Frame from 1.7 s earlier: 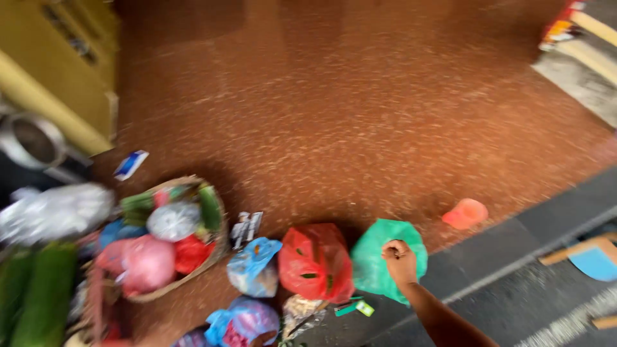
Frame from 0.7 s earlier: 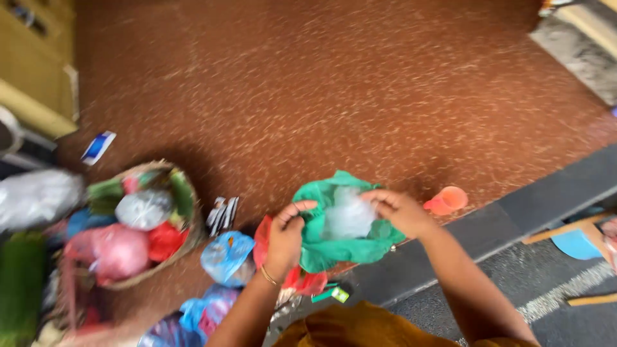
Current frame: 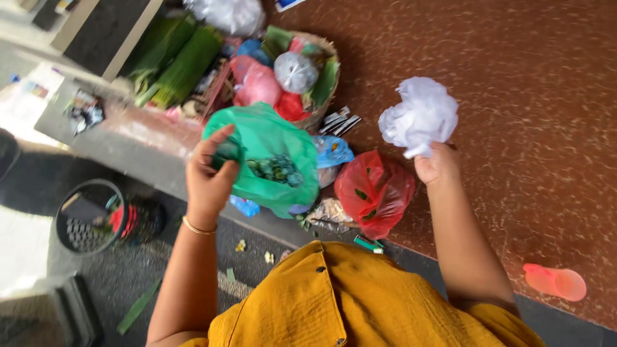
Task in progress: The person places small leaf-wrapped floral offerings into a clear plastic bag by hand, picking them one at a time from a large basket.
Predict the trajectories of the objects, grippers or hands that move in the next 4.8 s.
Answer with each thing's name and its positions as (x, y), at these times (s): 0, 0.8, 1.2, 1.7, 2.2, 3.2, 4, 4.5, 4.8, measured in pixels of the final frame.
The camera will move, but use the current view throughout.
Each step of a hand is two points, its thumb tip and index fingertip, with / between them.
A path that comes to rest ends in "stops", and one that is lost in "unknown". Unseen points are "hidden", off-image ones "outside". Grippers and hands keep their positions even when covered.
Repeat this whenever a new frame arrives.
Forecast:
green plastic bag: (262, 159) (126, 158) (200, 174) (206, 160) (192, 152) (226, 158) (219, 144) (179, 116) (254, 152)
translucent white plastic bag: (419, 116) (317, 153) stops
left hand: (234, 164)/(231, 131) (211, 197)/(212, 163) (234, 200)/(235, 191) (240, 206)/(232, 177) (238, 204)/(228, 174) (253, 199)/(251, 168) (252, 197)/(248, 166) (243, 153)/(243, 167) (291, 164)/(286, 172)
right hand: (420, 132)/(427, 112) (280, 184)/(268, 181) (307, 214)/(295, 196) (261, 199)/(260, 194) (285, 188)/(281, 182) (304, 195)/(303, 183) (283, 197)/(289, 188) (298, 195)/(294, 189) (295, 198)/(289, 194)

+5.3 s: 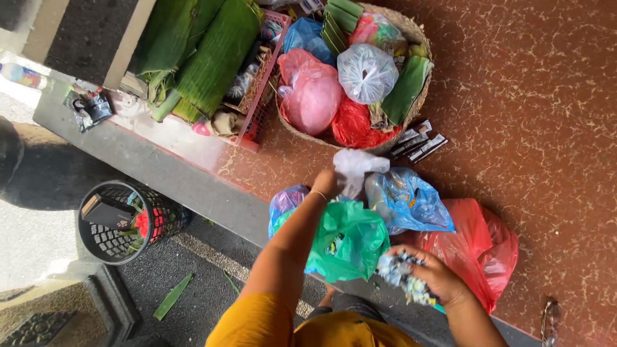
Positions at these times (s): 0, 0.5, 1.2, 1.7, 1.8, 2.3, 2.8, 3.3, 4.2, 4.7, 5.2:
green plastic bag: (342, 239) (342, 239) (342, 239) (342, 239) (342, 239) (355, 222) (355, 266) (354, 261) (348, 258) (342, 246) (342, 246)
translucent white plastic bag: (359, 168) (336, 137) (304, 177) (343, 160) (351, 156) (352, 169) stops
large handful of blue flowers: (405, 274) (412, 225) (339, 216) (355, 165) (356, 160) (352, 172) stops
small clump of blue flowers: hidden hidden hidden hidden hidden hidden hidden (363, 221) hidden hidden (379, 211)
left hand: (342, 187)/(343, 182) (327, 160)/(329, 127) (311, 171)/(312, 166) (301, 150)/(304, 145) (313, 156)/(307, 147) (322, 201)/(319, 194) (315, 230)/(314, 210) (313, 225)/(308, 204) (305, 252)/(309, 214) (305, 242)/(316, 213) (312, 248)/(324, 217)
right hand: (402, 265)/(389, 256) (418, 202)/(400, 185) (339, 180)/(323, 178) (360, 133)/(348, 137) (363, 136)/(354, 138) (361, 220)/(346, 218) (376, 243)/(371, 211) (367, 215)/(362, 197) (305, 209)/(299, 200) (363, 216)/(359, 204) (362, 193)/(358, 203)

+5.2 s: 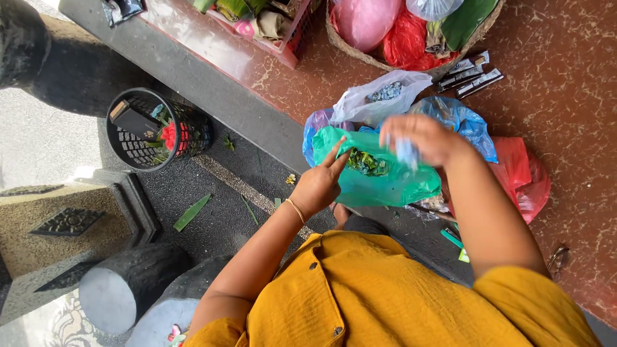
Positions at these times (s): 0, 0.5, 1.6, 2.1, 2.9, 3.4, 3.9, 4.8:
green plastic bag: (374, 169) (361, 163) (373, 183) (344, 191) (198, 322) (135, 277) (74, 234) (166, 170)
small clump of blue flowers: (407, 152) (382, 104) hidden hidden hidden hidden hidden hidden
left hand: (331, 184)/(347, 155) (327, 174)/(336, 137) (330, 184)/(335, 147) (325, 195)/(321, 154) (213, 297)/(209, 279) (154, 255)/(163, 242) (109, 239)/(109, 237) (174, 164)/(170, 149)
right hand: (392, 132)/(385, 143) (385, 96)/(380, 95) (413, 148)/(404, 140) (384, 178)/(381, 138) (243, 229)/(242, 230) (172, 220)/(182, 235) (133, 195)/(130, 209) (209, 147)/(213, 141)

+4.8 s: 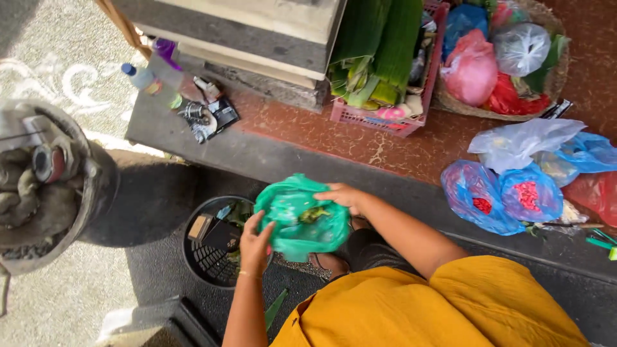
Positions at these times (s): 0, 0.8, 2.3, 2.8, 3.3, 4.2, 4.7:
green plastic bag: (302, 217) (359, 168) stops
pink plastic bag: (470, 67) (501, 35) outside outside outside outside outside
knotted white plastic bag: hidden hidden (425, 50) (427, 43) (427, 43) (429, 18) (433, 18)
small crumpled white plastic bag: hidden hidden (462, 15) (487, 30) hidden hidden hidden
left hand: (273, 224)/(263, 211) (368, 173)/(361, 152) (401, 26)/(404, 6) (383, 18)/(381, 16) (363, 31)/(364, 32) (360, 25)/(361, 20) (361, 27)/(362, 21)
right hand: (314, 197)/(309, 194) (442, 91)/(445, 80) (462, 15)/outside (493, 23)/(497, 15) (432, 49)/(440, 37) (428, 33)/(446, 24) (438, 35)/(448, 27)

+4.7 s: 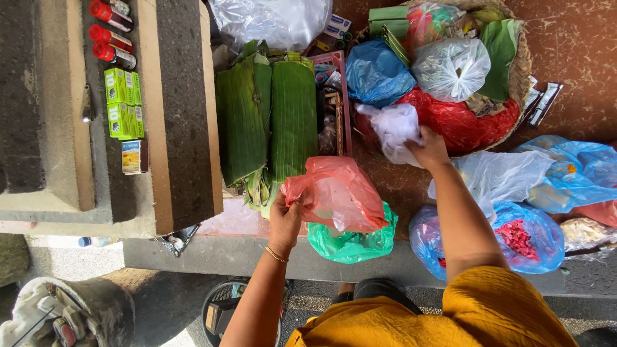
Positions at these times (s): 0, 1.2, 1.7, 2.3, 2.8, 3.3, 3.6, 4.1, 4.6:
pink plastic bag: (335, 193) (373, 178) (362, 198) (360, 224) (369, 250) (375, 276) (390, 298) (313, 220) (336, 240)
knotted white plastic bag: (393, 130) outside stops
small crumpled white plastic bag: hidden (496, 162) (373, 199) (441, 252) (421, 273) (434, 244) (489, 231) (453, 311) (501, 231)
clear plastic bag: hidden hidden hidden (394, 236) (341, 235) (358, 234) (364, 238) (386, 238) (414, 214)
left hand: (301, 195)/(301, 182) (342, 175)/(338, 166) (333, 201)/(330, 194) (381, 267)/(370, 201) (300, 219)/(320, 207) (310, 225)/(323, 204) (286, 250)/(325, 227) (358, 227)/(354, 211) (308, 231)/(310, 225)
right hand: (405, 143)/(415, 129) (470, 167)/(450, 148) (380, 197)/(374, 185) (423, 260)/(399, 229) (407, 245)/(403, 235) (426, 231)/(426, 222) (468, 209)/(462, 202) (443, 311)/(472, 250) (521, 201)/(499, 179)

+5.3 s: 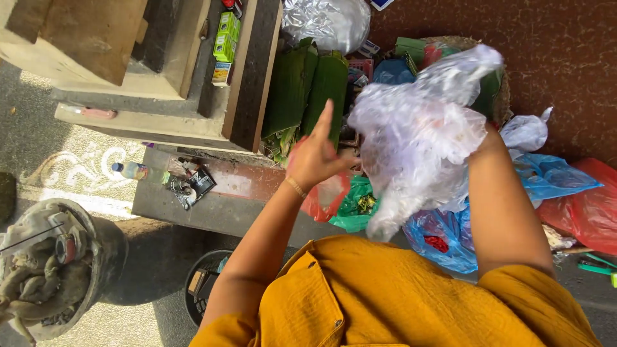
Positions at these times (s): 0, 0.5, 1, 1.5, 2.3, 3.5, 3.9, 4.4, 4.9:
translucent white plastic bag: (484, 162) (484, 162) (484, 162) (484, 162) (484, 162) (485, 128) (489, 115) (481, 133) (481, 133)
pink plastic bag: (323, 191) (315, 193) (339, 175) (332, 155) (309, 136) (299, 129) (305, 128) (290, 129) (327, 148)
small crumpled white plastic bag: (463, 130) (468, 120) (395, 115) (494, 89) hidden hidden hidden hidden hidden
clear plastic bag: (424, 101) (343, 112) (336, 65) (438, 76) (322, 133) (319, 133) (323, 132) (308, 130) (337, 158)
translucent white plastic bag: (410, 188) (445, 177) (424, 110) (424, 110) (424, 110) (424, 110) (424, 110) (426, 113) (423, 129)
left hand: (357, 164)/(325, 101) (312, 130)/(306, 138) (319, 115)/(322, 121) (319, 132)/(316, 125) (314, 155)/(305, 134) (269, 123)/(276, 122) (271, 121)/(279, 119) (246, 124)/(255, 115) (290, 122)/(299, 116)
right hand: (448, 101)/(427, 104) (467, 115)/(462, 99) (402, 101)/(424, 54) (422, 70)/(425, 46) (321, 125)/(321, 127) (502, 118)/(511, 116) (494, 119)/(500, 103) (430, 132)/(443, 114) (358, 139)/(360, 119)

